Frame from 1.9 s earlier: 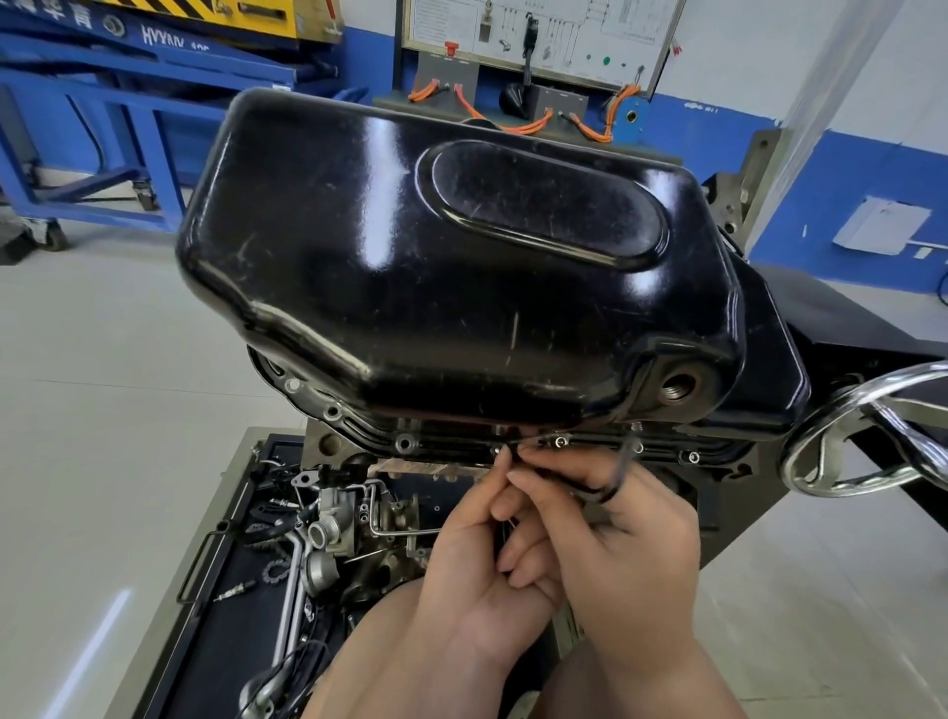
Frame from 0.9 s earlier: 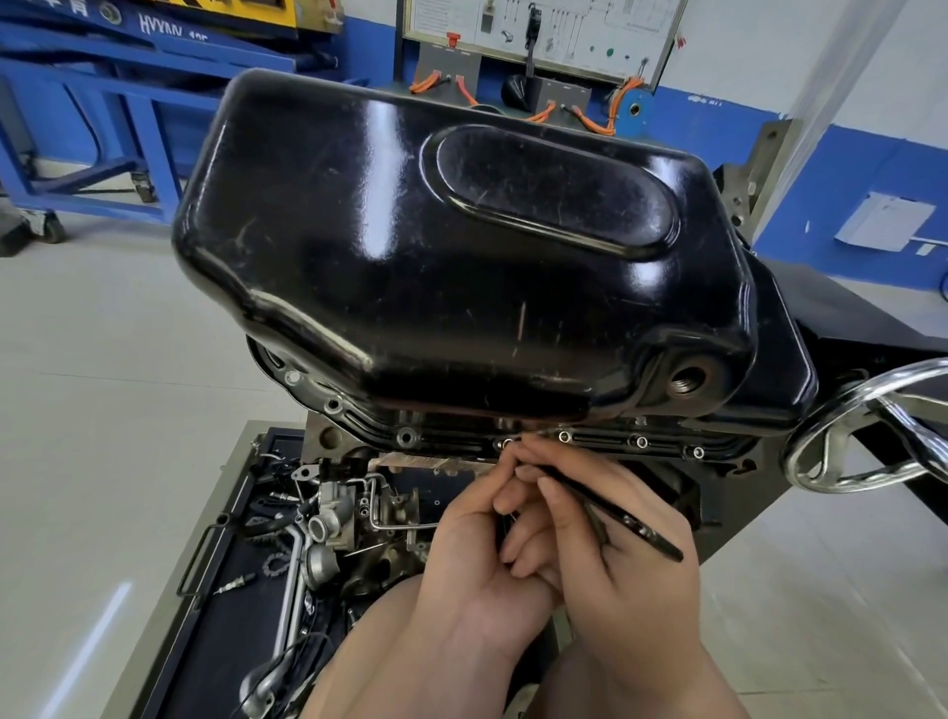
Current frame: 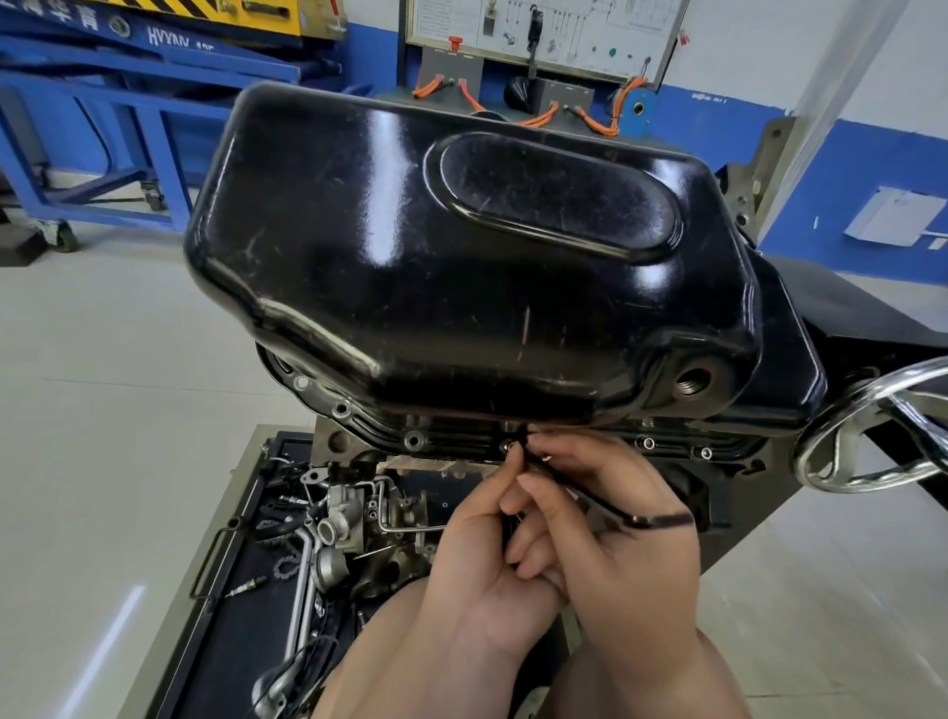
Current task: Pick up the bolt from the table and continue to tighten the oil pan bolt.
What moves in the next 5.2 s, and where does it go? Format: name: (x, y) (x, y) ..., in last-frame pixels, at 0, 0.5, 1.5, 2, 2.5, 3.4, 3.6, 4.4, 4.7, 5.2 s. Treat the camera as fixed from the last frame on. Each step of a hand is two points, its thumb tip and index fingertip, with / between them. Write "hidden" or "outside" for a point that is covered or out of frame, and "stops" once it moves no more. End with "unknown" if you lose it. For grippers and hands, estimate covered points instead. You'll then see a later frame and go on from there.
black L-shaped hex key: (600, 503) (603, 496) (592, 480) (593, 475) (593, 479) (570, 471) (588, 490) (576, 490) (593, 501) (581, 487)
left hand: (561, 464)/(544, 475) (566, 472)/(541, 481) (527, 450)/(540, 466) (560, 458)/(547, 469) (556, 461)/(546, 475) (530, 448)/(532, 493) (564, 467)/(557, 473) (537, 459)/(548, 464) (570, 454)/(545, 482) (529, 455)/(536, 477)
right hand: (532, 469)/(529, 445) (533, 465)/(534, 443) (537, 458)/(533, 447) (539, 454)/(543, 453) (538, 456)/(554, 456) (561, 464)/(544, 434) (539, 464)/(546, 457) (531, 472)/(541, 464) (548, 474)/(532, 434) (552, 471)/(540, 431)

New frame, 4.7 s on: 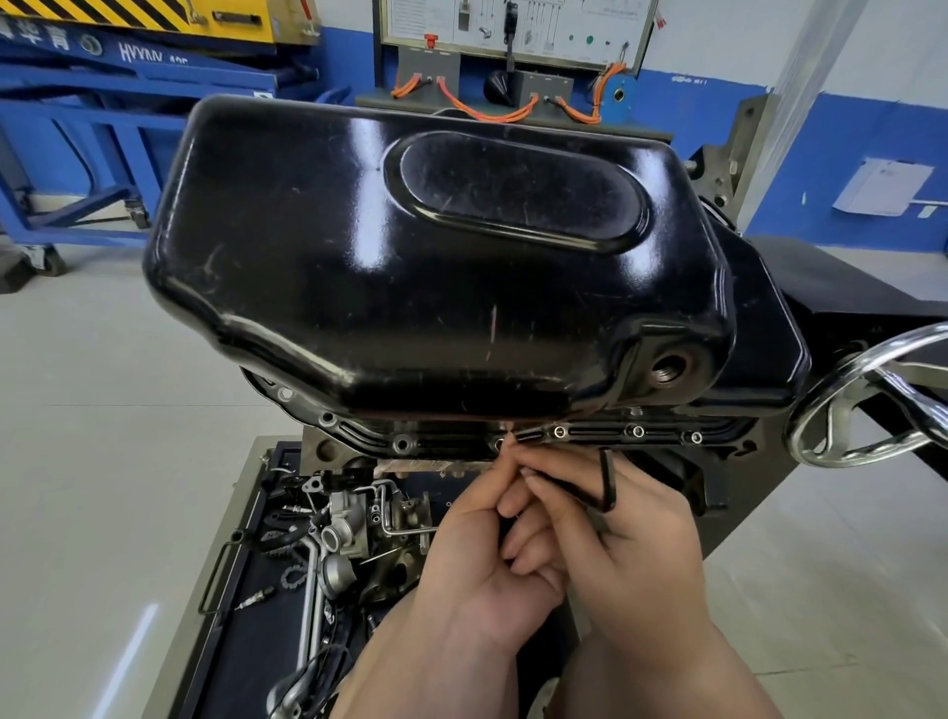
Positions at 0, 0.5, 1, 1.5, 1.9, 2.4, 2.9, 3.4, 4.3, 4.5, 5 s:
black L-shaped hex key: (581, 494) (568, 481) (572, 507) (559, 482) (564, 473) (543, 484) (646, 494) (562, 513) (555, 525) (540, 535) (506, 504)
silver socket-head bolt: hidden hidden hidden hidden hidden hidden (523, 528) (507, 515) (433, 484) (416, 477) (416, 470)
left hand: (556, 448)/(534, 477) (518, 451)/(526, 473) (542, 456)/(521, 484) (529, 460)/(528, 485) (545, 458)/(538, 462) (545, 441)/(539, 453) (509, 463)/(575, 476) (511, 477)/(560, 453) (420, 468)/(437, 481) (401, 464)/(414, 490) (410, 460)/(416, 486)
right hand: (536, 469)/(517, 431) (539, 466)/(524, 427) (521, 472)/(516, 429) (531, 476)/(517, 455) (527, 539)/(536, 443) (499, 475)/(525, 472) (615, 451)/(565, 458) (509, 546)/(516, 512) (527, 455)/(480, 480) (604, 455)/(523, 467) (531, 461)/(483, 485)

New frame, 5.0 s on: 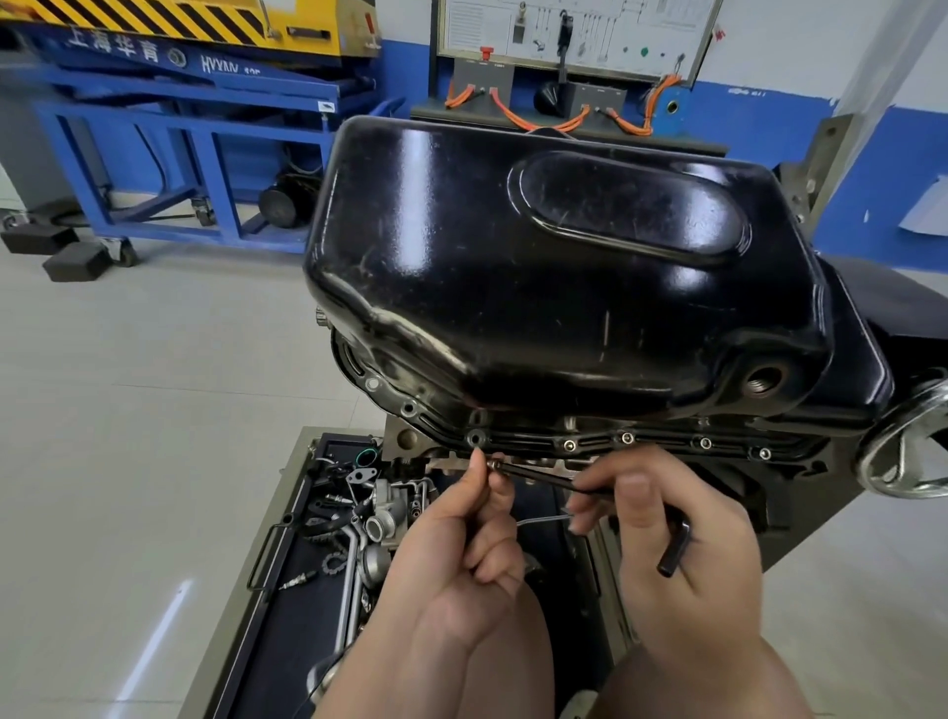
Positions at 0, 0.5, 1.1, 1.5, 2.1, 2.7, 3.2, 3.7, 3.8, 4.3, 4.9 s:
black L-shaped hex key: (604, 495) (589, 501) (584, 512) (579, 511) (568, 482) (551, 471) (552, 482) (544, 501) (536, 494) (550, 487) (537, 501)
silver socket-head bolt: (492, 463) (492, 453) (487, 444) (478, 441) stops
left hand: (485, 454)/(491, 477) (490, 449)/(498, 473) (485, 442)/(497, 461) (488, 450)/(518, 439) (475, 441)/(494, 452) (513, 463)/(505, 460) (504, 436)/(516, 440) (476, 444)/(490, 466) (475, 450)/(490, 461) (481, 439)/(496, 472) (497, 437)/(493, 481)
right hand: (637, 455)/(575, 477) (552, 491)/(543, 482) (546, 491)/(538, 487) (544, 491)/(536, 490) (528, 468)/(506, 439) (524, 459)/(503, 446) (515, 458)/(491, 443) (509, 471)/(487, 431) (514, 463)/(485, 437) (511, 461)/(496, 436) (507, 467)/(483, 429)

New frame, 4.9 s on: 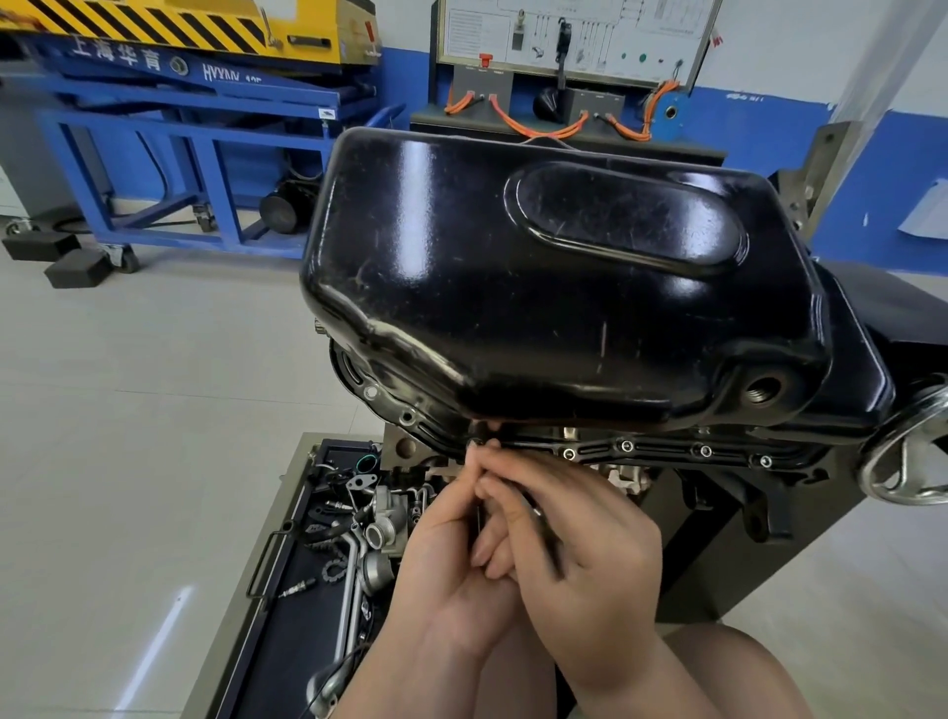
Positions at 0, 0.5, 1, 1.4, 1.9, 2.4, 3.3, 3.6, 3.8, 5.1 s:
black L-shaped hex key: (536, 511) (532, 518) (514, 508) (539, 501) (536, 504) (503, 491) (493, 499) (519, 507) (524, 508) (512, 494)
left hand: (497, 447)/(492, 491) (493, 449)/(480, 500) (491, 453)/(482, 484) (512, 446)/(497, 473) (477, 453)/(484, 486) (501, 453)/(482, 489) (510, 472)/(483, 496) (479, 468)/(494, 474) (516, 458)/(491, 506) (510, 467)/(506, 467)
right hand: (506, 477)/(481, 439) (507, 488)/(479, 446) (497, 486)/(474, 443) (498, 476)/(489, 440) (494, 473)/(484, 436) (507, 477)/(479, 433) (507, 486)/(473, 436) (496, 492)/(492, 468) (506, 493)/(470, 442) (501, 481)/(496, 459)

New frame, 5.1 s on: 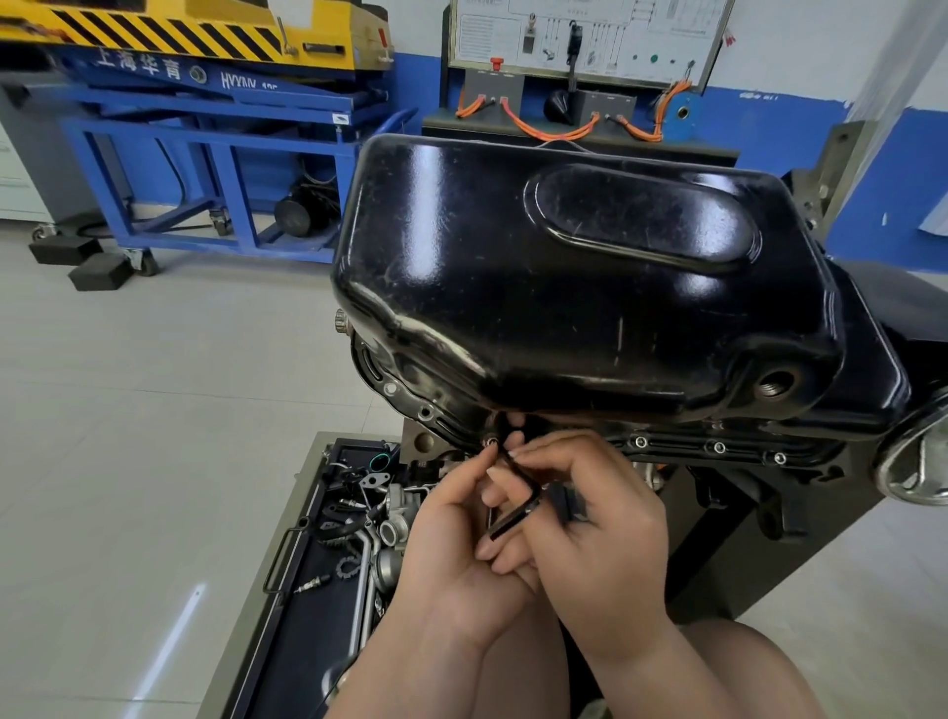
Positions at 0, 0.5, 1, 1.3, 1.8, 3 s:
black L-shaped hex key: (529, 486) (533, 483) (535, 486) (549, 502) (533, 508) (538, 485)
left hand: (527, 459)/(523, 460) (521, 460)/(520, 462) (531, 467)/(526, 461) (498, 454)/(496, 493) (520, 449)/(517, 477) (493, 450)/(518, 450)
right hand: (517, 473)/(513, 452) (522, 472)/(514, 451) (514, 476)/(506, 456) (519, 485)/(495, 453) (513, 487)/(498, 468) (517, 466)/(502, 448)

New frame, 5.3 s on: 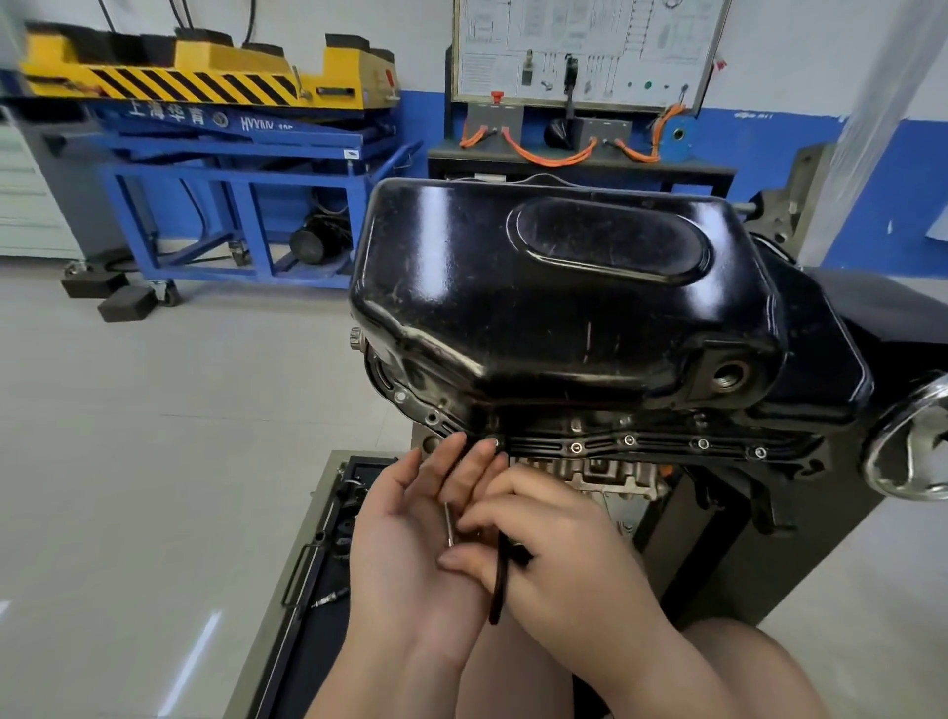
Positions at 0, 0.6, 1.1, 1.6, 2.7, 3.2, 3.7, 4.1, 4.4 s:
black L-shaped hex key: (504, 554) (504, 539) (530, 512) (506, 512) (477, 469) (490, 461) (483, 456) (482, 460) (441, 473)
silver socket-head bolt: hidden (459, 484) (430, 473) (438, 458) (427, 415) (430, 414) stops
right hand: (435, 549)/(455, 532) (460, 506)/(463, 510) (553, 471)/(493, 495) (512, 476)/(469, 496) (458, 461)/(437, 462) (473, 446)/(440, 435) (458, 444)/(448, 412) (453, 444)/(435, 409) (425, 448)/(428, 435)

